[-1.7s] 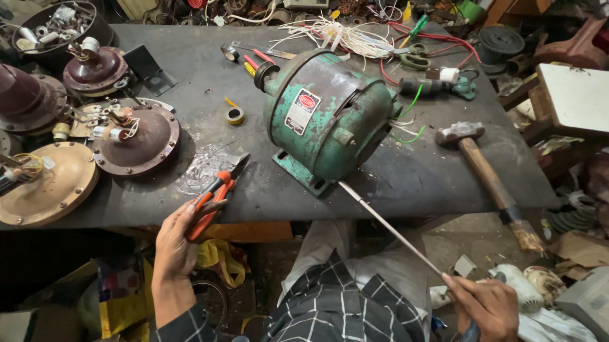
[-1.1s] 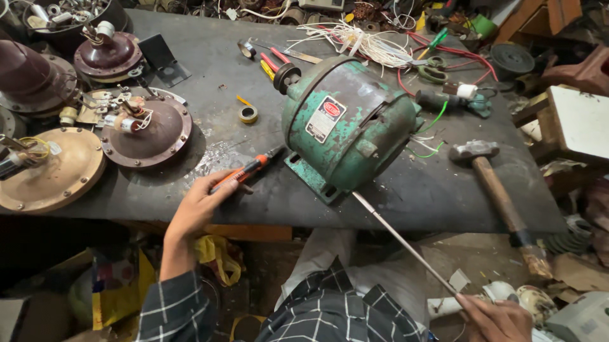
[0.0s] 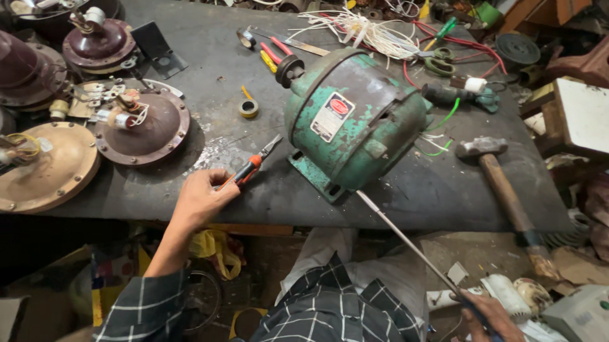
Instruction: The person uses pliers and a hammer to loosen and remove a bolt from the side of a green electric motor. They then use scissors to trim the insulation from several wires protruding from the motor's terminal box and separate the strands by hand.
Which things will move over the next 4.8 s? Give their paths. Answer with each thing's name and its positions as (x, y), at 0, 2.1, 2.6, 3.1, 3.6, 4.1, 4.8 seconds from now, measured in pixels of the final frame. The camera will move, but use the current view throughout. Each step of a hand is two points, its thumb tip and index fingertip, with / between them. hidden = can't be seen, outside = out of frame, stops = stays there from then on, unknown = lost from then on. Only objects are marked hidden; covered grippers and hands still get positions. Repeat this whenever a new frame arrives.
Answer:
orange-handled pliers: (250, 168) (184, 160) (183, 158) (199, 160) (237, 161) (258, 163) (267, 166)
T-handle socket wrench: (434, 269) hidden hidden (436, 258) (429, 265) (437, 266) (451, 270)
left hand: (236, 188)/(231, 188) (231, 176)/(234, 173) (231, 173)/(233, 172) (236, 175)/(247, 166) (238, 176)/(244, 169) (234, 178)/(240, 169) (233, 177)/(244, 167)

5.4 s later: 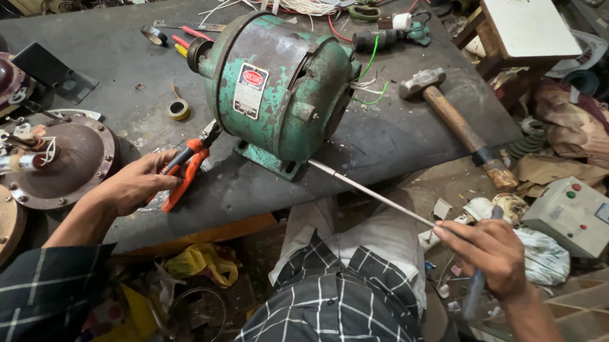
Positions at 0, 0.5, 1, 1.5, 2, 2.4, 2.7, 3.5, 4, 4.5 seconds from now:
orange-handled pliers: (189, 160) (189, 158) (157, 153) (182, 124) (169, 137) stops
T-handle socket wrench: (404, 211) (405, 204) (450, 173) (373, 108) stops
wooden-handled hammer: (455, 123) (455, 123) (455, 123) (455, 123) (447, 126) (369, 170) (378, 166) (365, 163) (409, 138) (361, 135)
left hand: (176, 186)/(180, 177) (175, 186)/(181, 176) (159, 174)/(164, 167) (186, 135)/(166, 115) (220, 42)/(225, 24) (210, 41)/(224, 59) (211, 40)/(227, 52) (211, 40)/(228, 35) stops
right hand: (448, 253)/(441, 227) (450, 236)/(442, 219) (474, 207)/(461, 194) (409, 121)/(389, 88) (448, 129)/(457, 111) (368, 171)/(377, 151) (373, 156)/(382, 146) (362, 160)/(369, 142) (405, 142)/(424, 114) (356, 145)/(387, 110)

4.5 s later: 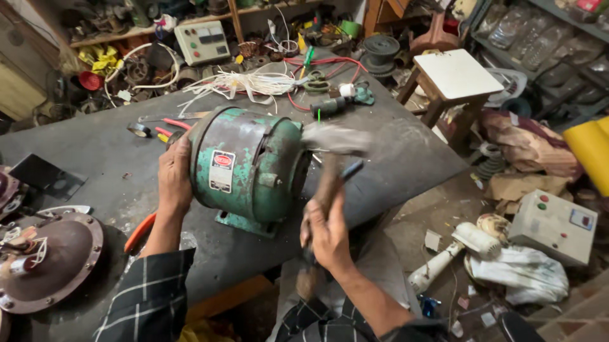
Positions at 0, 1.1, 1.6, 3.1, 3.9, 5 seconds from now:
wooden-handled hammer: (324, 190) (397, 171) (396, 170) (408, 183) (346, 209) (366, 131)
left hand: (183, 138)/(200, 129) (183, 129)/(176, 116) (176, 137)/(185, 122) (192, 127)/(198, 116) (200, 129)/(197, 106) (289, 183)/(210, 165)
right hand: (317, 202)/(338, 168) (400, 189)/(402, 160) (398, 187)/(400, 159) (393, 193)/(403, 168) (329, 206)/(331, 190) (306, 101)/(296, 95)

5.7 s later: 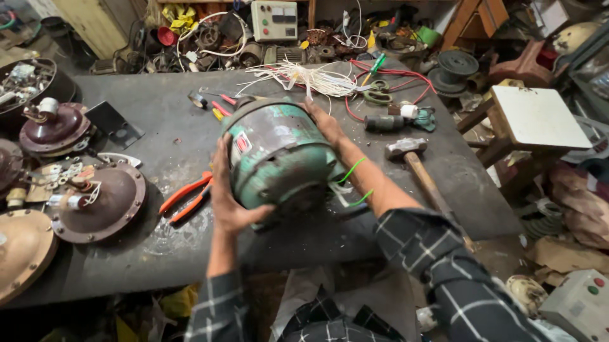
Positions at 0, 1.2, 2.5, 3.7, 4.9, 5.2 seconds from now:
left hand: (275, 204)/(219, 142) (219, 184)/(193, 148) (237, 170)/(199, 138) (209, 187)/(192, 142) (223, 242)/(199, 215) (224, 240)/(201, 214)
right hand: (310, 98)/(291, 106) (304, 99)/(315, 115) (300, 105)/(306, 125) (302, 106)/(305, 123) (300, 107)/(308, 121) (317, 110)/(299, 106)

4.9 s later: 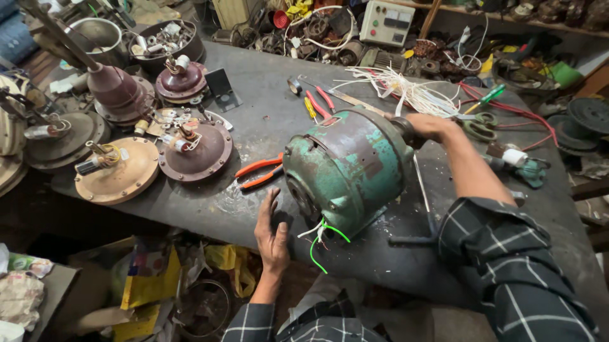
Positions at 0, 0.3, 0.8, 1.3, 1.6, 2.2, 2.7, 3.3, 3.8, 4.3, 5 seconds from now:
wooden-handled hammer: (518, 198) (518, 198) (518, 198) (518, 198) (518, 198) (518, 198) (518, 198) (518, 198) (518, 198) (518, 198) (542, 246)
green motor lead wire: (314, 258) (314, 258) (314, 258) (314, 258) (314, 258) (314, 258) (314, 258) (328, 260) (350, 258) (348, 249) (328, 241)
left hand: (285, 222)/(271, 190) (286, 222)/(272, 191) (287, 222)/(274, 191) (289, 222)/(275, 192) (290, 222)/(276, 191) (291, 222)/(277, 192) (288, 225)/(272, 196) (332, 268)/(318, 245) (350, 265)/(354, 250) (352, 257)/(362, 249) (367, 264)/(380, 268)
right hand: (391, 118)/(393, 134) (411, 127)/(392, 118) (407, 120)/(390, 116) (403, 111)/(391, 123) (404, 118)/(392, 123) (402, 122)/(393, 127) (423, 146)/(421, 148) (391, 245)/(390, 233) (375, 283)/(378, 270) (499, 296)/(519, 281) (560, 291)/(590, 294)

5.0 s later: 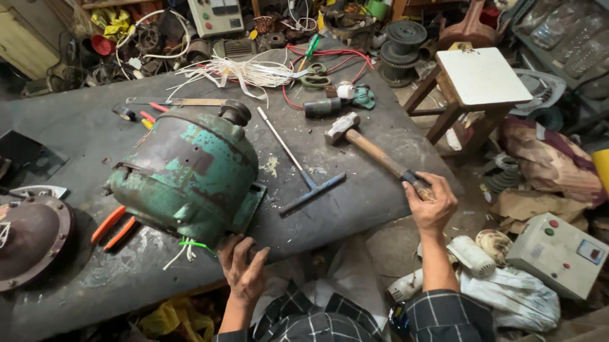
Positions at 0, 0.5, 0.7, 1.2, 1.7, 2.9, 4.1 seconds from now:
green-handled scissors: (313, 76) (313, 76) (313, 76) (313, 76) (313, 76) (329, 80) (316, 249)
left hand: (257, 250)/(267, 247) (254, 243)/(267, 239) (254, 242)/(268, 237) (258, 253)/(260, 237) (255, 260)/(255, 246) (241, 262)/(243, 246) (230, 252)/(210, 238)
right hand: (405, 181)/(420, 173) (405, 180)/(421, 174) (407, 179)/(421, 173) (423, 172)/(419, 169) (418, 145)/(415, 135) (333, 70)/(328, 62) (304, 280)/(301, 236)

